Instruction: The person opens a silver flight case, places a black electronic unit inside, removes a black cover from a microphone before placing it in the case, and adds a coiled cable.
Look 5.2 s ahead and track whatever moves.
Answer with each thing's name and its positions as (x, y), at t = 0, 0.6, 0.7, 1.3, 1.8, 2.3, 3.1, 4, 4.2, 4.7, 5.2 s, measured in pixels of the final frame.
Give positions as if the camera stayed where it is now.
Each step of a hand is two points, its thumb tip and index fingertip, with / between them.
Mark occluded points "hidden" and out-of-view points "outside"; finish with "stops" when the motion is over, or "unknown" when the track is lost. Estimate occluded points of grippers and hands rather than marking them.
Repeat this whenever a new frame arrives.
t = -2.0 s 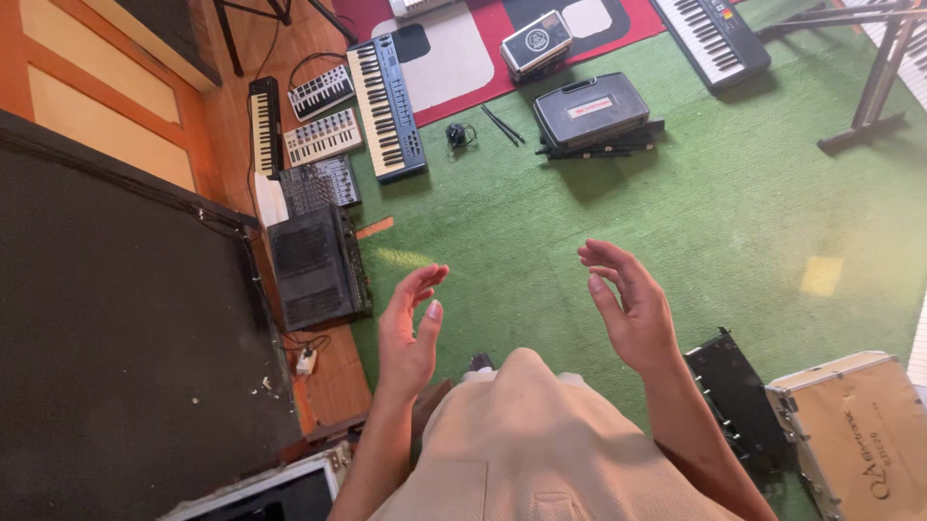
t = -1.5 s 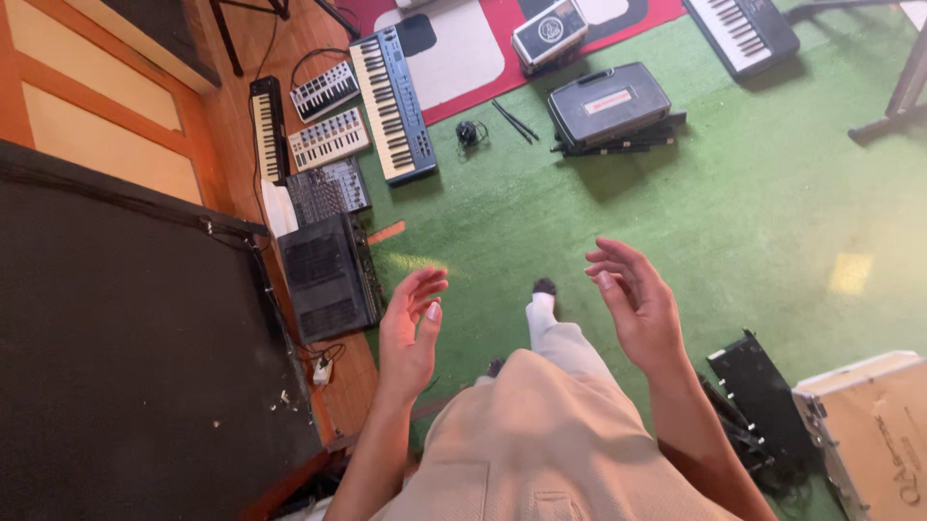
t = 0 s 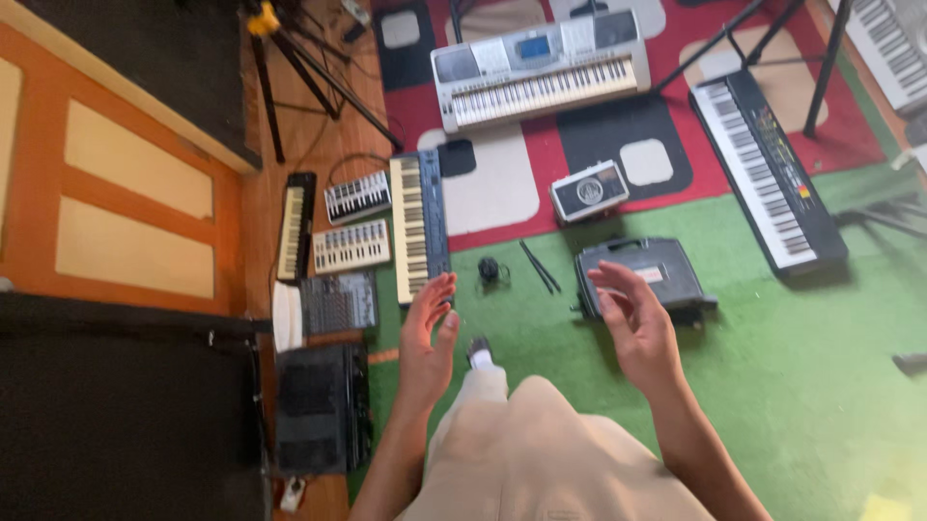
black power adapter with coiled cable: (490, 269) (490, 269) (490, 269) (490, 269) (490, 269) (490, 269) (490, 269) (532, 196) (531, 187) (532, 161) (549, 107)
left hand: (455, 309)/(445, 273) (457, 192)/(440, 143) (479, 176)/(459, 131) (598, 100)/(570, 65) (538, 88)/(520, 73) (510, 172)/(500, 166) (514, 189)/(506, 188) (533, 195)/(524, 191) (531, 187)/(522, 182) (530, 164)/(515, 157) (544, 110)/(532, 104)
right hand: (604, 290)/(604, 257) (583, 167)/(584, 132) (602, 154)/(603, 117) (704, 84)/(697, 51) (638, 79)/(637, 57) (578, 157)/(578, 149) (552, 183)/(554, 177) (540, 199)/(540, 192) (541, 188)/(538, 181) (549, 166)/(543, 157) (573, 113)/(566, 103)

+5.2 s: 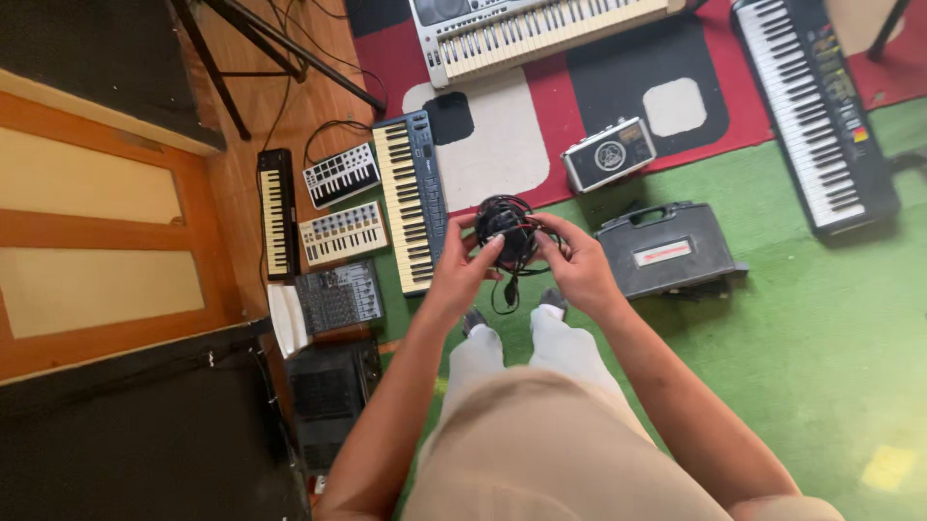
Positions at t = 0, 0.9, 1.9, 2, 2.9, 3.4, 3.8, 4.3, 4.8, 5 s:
black power adapter with coiled cable: (505, 232) (525, 277) (547, 263) (540, 268) (410, 276) (349, 284) (342, 309) (324, 404) outside outside
left hand: (497, 242)/(484, 221) (532, 362)/(525, 323) (597, 322)/(555, 272) (591, 327)/(545, 274) (399, 360)/(324, 310) (288, 362)/(227, 339) (299, 384)/(237, 382) outside outside outside
right hand: (540, 243)/(532, 224) (589, 358)/(582, 307) (748, 308)/(734, 294) (751, 321)/(737, 298) (565, 325)/(541, 272) (432, 274)/(419, 261) (421, 318)/(365, 284) (388, 453)/(386, 447) outside outside

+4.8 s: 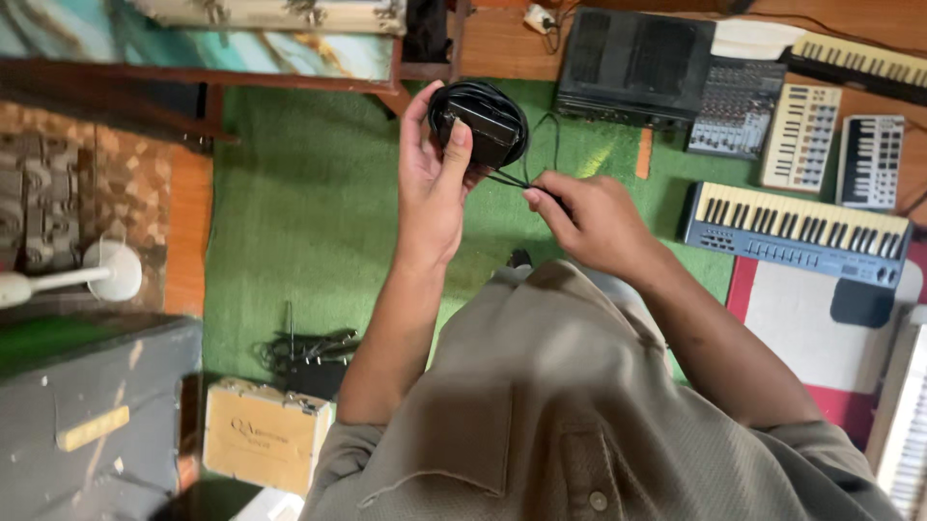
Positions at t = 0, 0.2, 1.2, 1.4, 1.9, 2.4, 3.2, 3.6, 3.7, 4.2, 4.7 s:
black power adapter with coiled cable: (479, 126) (400, 121) (367, 130) (380, 136) (365, 144) (317, 124) (250, 145) (209, 126) (199, 114) (151, 83) (110, 50)
left hand: (461, 129)/(438, 90) (374, 123)/(362, 93) (344, 115)/(369, 95) (356, 128)/(384, 127) (341, 140)/(389, 160) (322, 132)/(256, 82) (240, 159)/(202, 137) (187, 145)/(174, 133) (174, 135)/(165, 126) (148, 101)/(127, 94) (103, 52)/(83, 11)
right hand: (529, 199)/(539, 205) (459, 180)/(469, 179) (408, 149)/(321, 98) (428, 156)/(327, 104) (379, 161)/(325, 115) (356, 159)/(323, 106) (252, 89)/(249, 117) (231, 68)/(215, 89) (211, 59)/(200, 77) (166, 90)/(119, 51) (112, 2)/outside

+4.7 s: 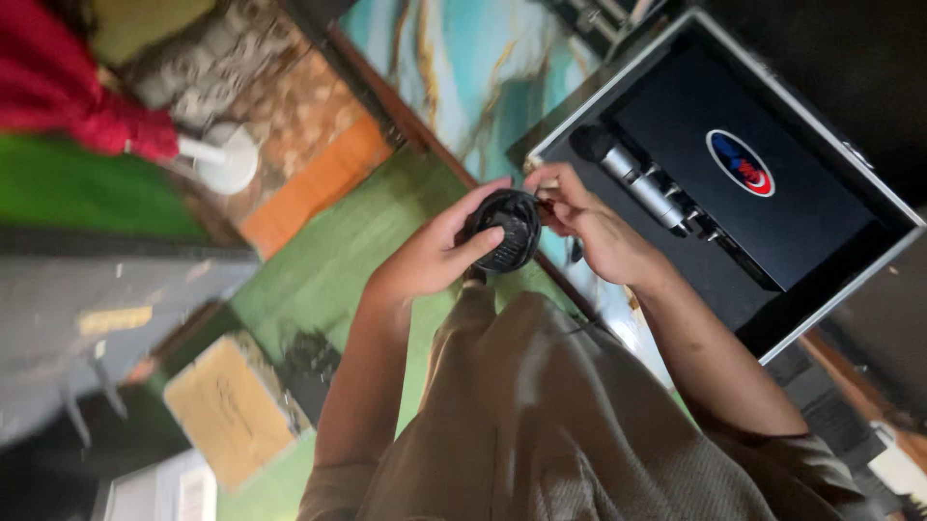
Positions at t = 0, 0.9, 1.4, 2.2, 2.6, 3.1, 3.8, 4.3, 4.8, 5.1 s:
black power adapter with coiled cable: (504, 230) (533, 157) (575, 160) (609, 237) (615, 256) (649, 237) (625, 199) (601, 207) (575, 219) (568, 227)
left hand: (502, 236)/(510, 183) (515, 122)/(541, 90) (555, 126)/(571, 96) (643, 256)/(701, 171) (627, 292)/(680, 223) (672, 255)/(686, 207) (627, 211)/(671, 147) (595, 208)/(652, 160) (564, 212)/(607, 185) (559, 219)/(595, 182)
right hand: (544, 209)/(528, 176) (568, 129)/(576, 134) (553, 176)/(623, 136) (633, 260)/(676, 214) (649, 267)/(687, 234) (743, 262)/(734, 231) (687, 207)/(684, 184) (603, 207)/(655, 170) (573, 220)/(614, 201) (574, 233)/(605, 207)

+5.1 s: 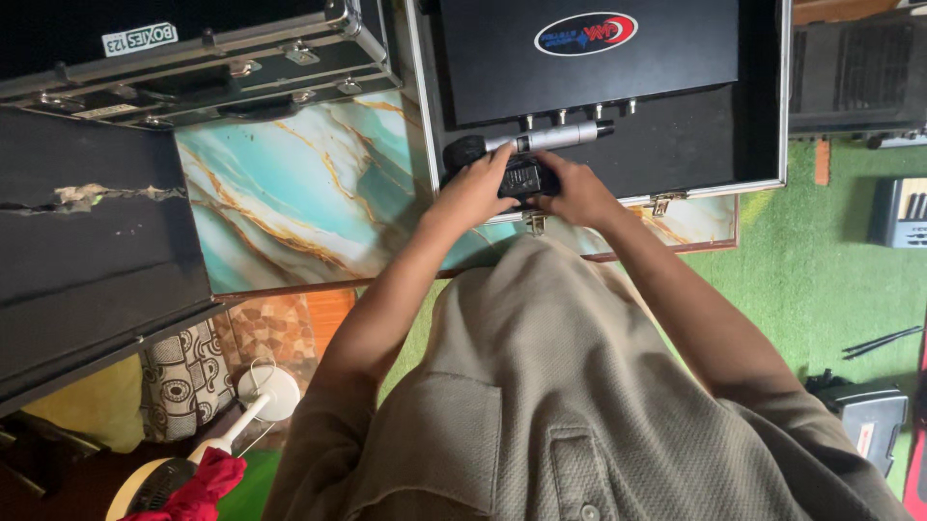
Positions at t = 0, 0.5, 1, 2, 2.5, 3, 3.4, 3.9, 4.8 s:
black power adapter with coiled cable: (524, 178) (525, 187) (517, 186) (502, 196) (502, 196) (502, 196) (502, 196) (502, 196) hidden
left hand: (513, 205)/(507, 147) (517, 213)/(509, 163) (512, 203)/(502, 172) (498, 187)/(481, 154) (569, 264)/(551, 175) (685, 318)/(667, 220) (715, 320)/(708, 234) (687, 282)/(706, 227) (785, 463)/(774, 460)
right hand: (535, 203)/(537, 154) (540, 204)/(556, 161) (535, 200)/(548, 171) (576, 184)/(588, 145) (772, 216)/(826, 142) outside outside (899, 321)/outside outside

